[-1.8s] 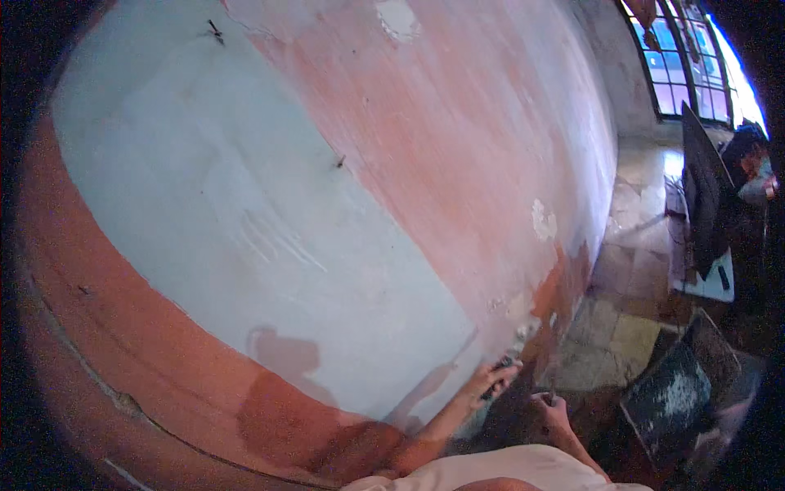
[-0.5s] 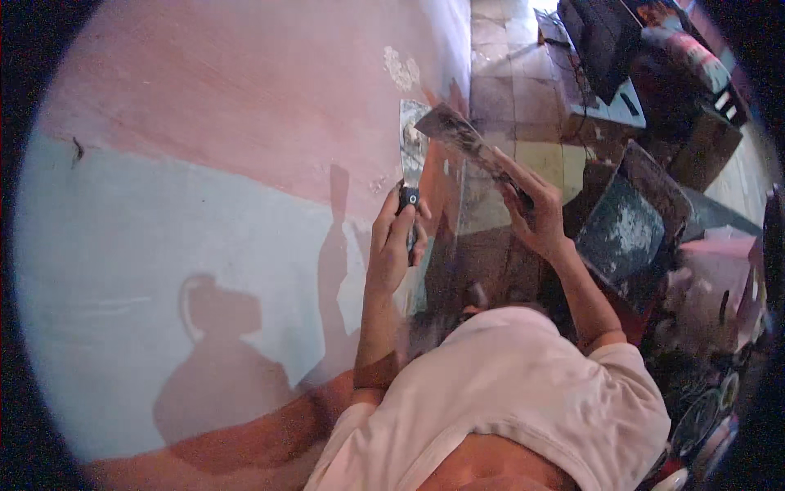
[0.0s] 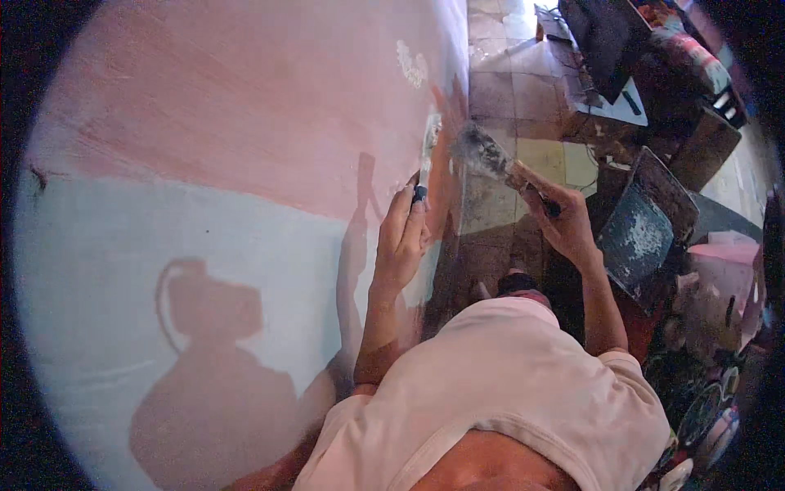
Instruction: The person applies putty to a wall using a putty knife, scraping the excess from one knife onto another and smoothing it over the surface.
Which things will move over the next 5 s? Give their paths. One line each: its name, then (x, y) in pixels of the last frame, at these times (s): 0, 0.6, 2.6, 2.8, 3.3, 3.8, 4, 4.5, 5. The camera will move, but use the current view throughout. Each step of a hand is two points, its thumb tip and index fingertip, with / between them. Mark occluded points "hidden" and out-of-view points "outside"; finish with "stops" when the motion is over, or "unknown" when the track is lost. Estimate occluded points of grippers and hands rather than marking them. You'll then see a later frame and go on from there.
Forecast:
black-handled putty knife: (423, 176) (430, 192) (377, 328) (375, 327) (375, 326) (376, 325) (376, 326) (370, 326) (373, 320)
worn brown-handled putty knife: (513, 176) (512, 165) outside (229, 10) hidden hidden hidden hidden hidden
left hand: (422, 202)/(418, 171) (432, 217)/(426, 201) (373, 360)/(378, 336) (371, 363)/(373, 338) (370, 362)/(380, 337) (367, 357)/(377, 330) (370, 359)/(380, 333) (363, 355)/(371, 328) (364, 349)/(372, 323)
right hand: (530, 194)/(522, 164) (529, 173)/(517, 156) (290, 28)/outside (284, 40)/outside unknown

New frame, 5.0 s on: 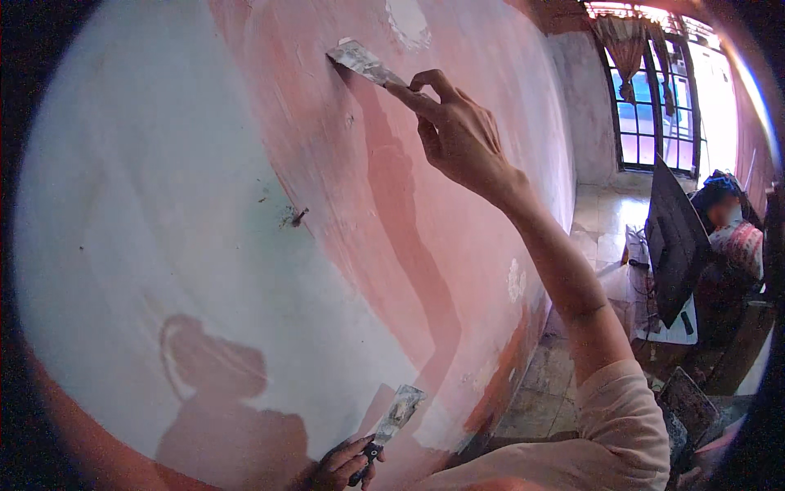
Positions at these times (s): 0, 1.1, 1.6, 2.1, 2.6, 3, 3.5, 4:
worn brown-handled putty knife: (392, 85) (392, 87) (394, 81) (420, 73) (386, 88) (376, 105) (412, 60) (391, 54)
right hand: (426, 117)/(393, 87) (427, 119)/(393, 88) (425, 114)/(396, 84) (447, 95)/(425, 63) (407, 130)/(387, 90) (404, 138)/(373, 100) (438, 75)/(416, 54) (415, 66)/(402, 49)

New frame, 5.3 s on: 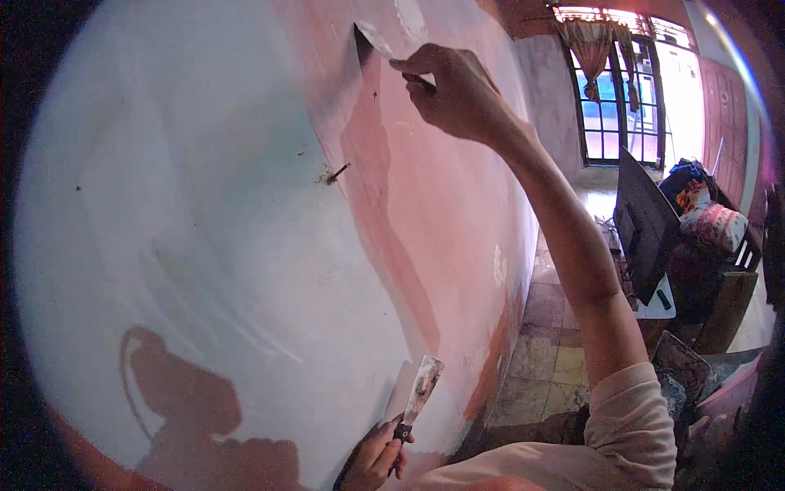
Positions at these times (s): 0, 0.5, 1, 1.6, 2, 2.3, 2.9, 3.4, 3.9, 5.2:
worn brown-handled putty knife: (396, 63) (408, 52) (432, 37) (431, 45) (414, 60) (443, 46) (404, 66) (393, 72) (435, 58) (415, 74)
right hand: (417, 75)/(403, 59) (429, 68)/(414, 48) (454, 53)/(438, 35) (454, 59)/(436, 43) (442, 68)/(425, 52) (459, 64)/(448, 46) (419, 90)/(408, 64) (409, 100)/(395, 73) (458, 74)/(441, 60) (439, 88)/(428, 82)

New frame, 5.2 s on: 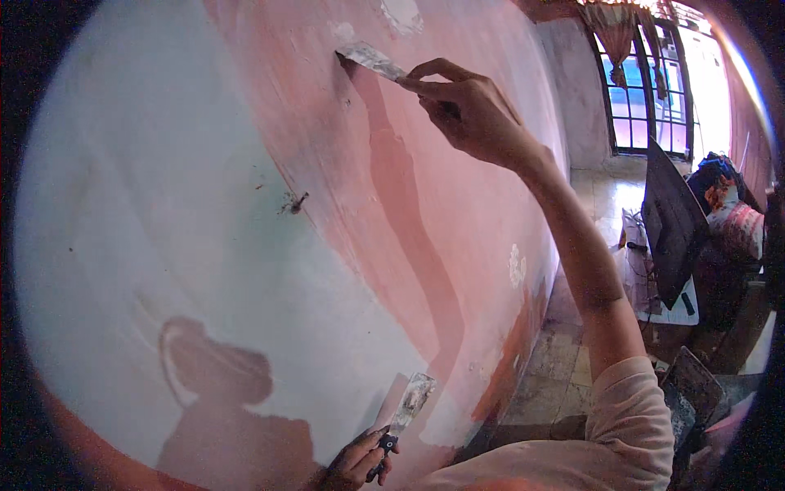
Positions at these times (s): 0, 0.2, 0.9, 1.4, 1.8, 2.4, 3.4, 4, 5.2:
black-handled putty knife: (399, 425) (399, 423) (400, 423) (399, 424) (402, 422) (404, 424) (474, 311) (472, 312) (483, 313)
worn brown-handled putty knife: (405, 81) (414, 51) (396, 30) (465, 167) (426, 177) (425, 160) (518, 287) (565, 271) (554, 280)
left hand: (378, 447)/(400, 439) (377, 446)/(398, 437) (381, 445)/(395, 437) (384, 446)/(396, 427) (383, 446)/(397, 433) (384, 445)/(399, 437) (463, 330)/(476, 325) (464, 330)/(468, 312) (474, 331)/(483, 317)
right hand: (433, 94)/(421, 89) (443, 66)/(421, 53) (424, 43)/(405, 30) (485, 173)/(467, 153) (438, 189)/(423, 165) (438, 188)/(427, 161) (533, 303)/(521, 284) (572, 286)/(567, 258) (568, 290)/(558, 265)

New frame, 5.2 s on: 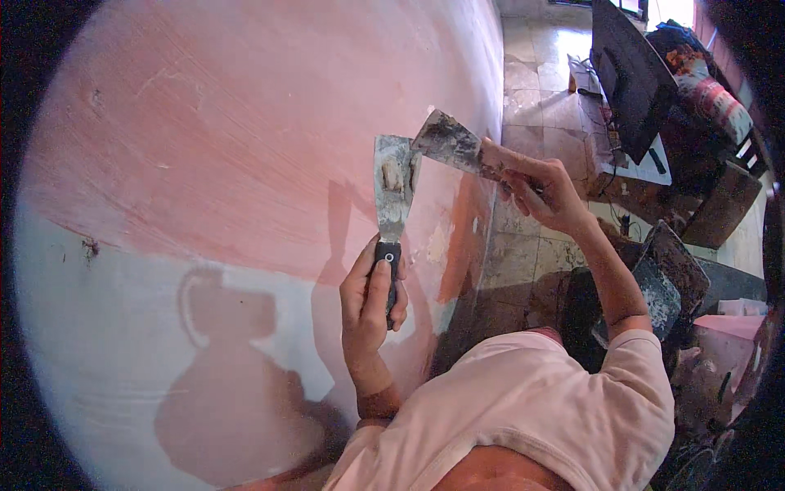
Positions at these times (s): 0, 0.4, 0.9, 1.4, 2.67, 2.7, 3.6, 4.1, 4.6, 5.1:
black-handled putty knife: (390, 230) (390, 236) (351, 299) (266, 394) (268, 398) (270, 398) (282, 388) (281, 387) (283, 390) (288, 385)
worn brown-handled putty knife: (483, 160) (474, 189) (459, 194) (281, 143) (158, 108) (159, 109) (143, 104) (139, 97) (158, 101) (159, 101)
left hand: (384, 259)/(393, 232) (382, 258)/(395, 240) (342, 326)/(348, 301) (282, 423)/(266, 413) (294, 424)/(271, 418) (296, 424)/(273, 416) (282, 414)/(286, 389) (281, 413)/(288, 390) (283, 419)/(290, 388) (289, 413)/(285, 384)
right hand: (507, 170)/(486, 138) (490, 193)/(470, 169) (466, 196)/(453, 161) (299, 157)/(267, 122) (207, 127)/(149, 118) (208, 127)/(150, 118) (208, 109)/(141, 114) (212, 107)/(139, 107) (223, 110)/(151, 113) (219, 118)/(154, 114)

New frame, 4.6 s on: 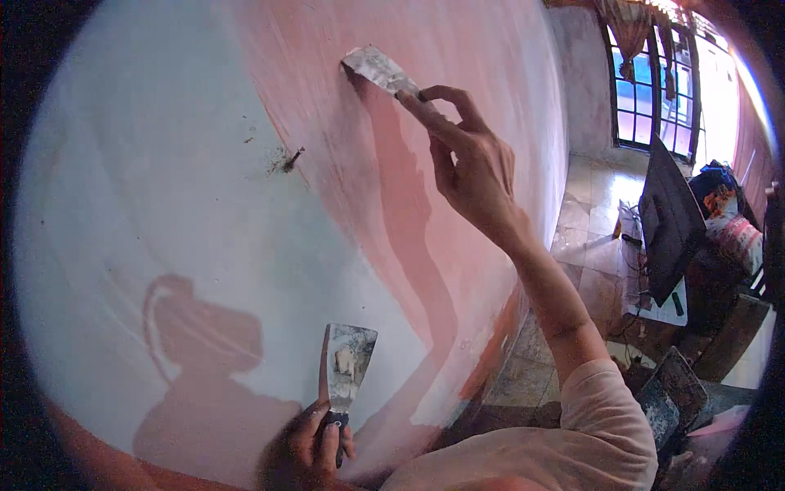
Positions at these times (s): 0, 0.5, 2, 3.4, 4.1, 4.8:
worn brown-handled putty knife: (408, 95) (404, 95) (398, 90) (405, 88) (408, 77) (415, 45)
left hand: (331, 424)/(341, 401) (329, 424)/(332, 397) (323, 434)/(319, 404) (324, 423)/(330, 402) (326, 419)/(329, 396) (331, 419)/(334, 395)
right hand: (445, 138)/(406, 97) (433, 141)/(402, 100) (434, 133)/(399, 97) (448, 117)/(408, 88) (455, 112)/(408, 81) (459, 65)/(428, 43)

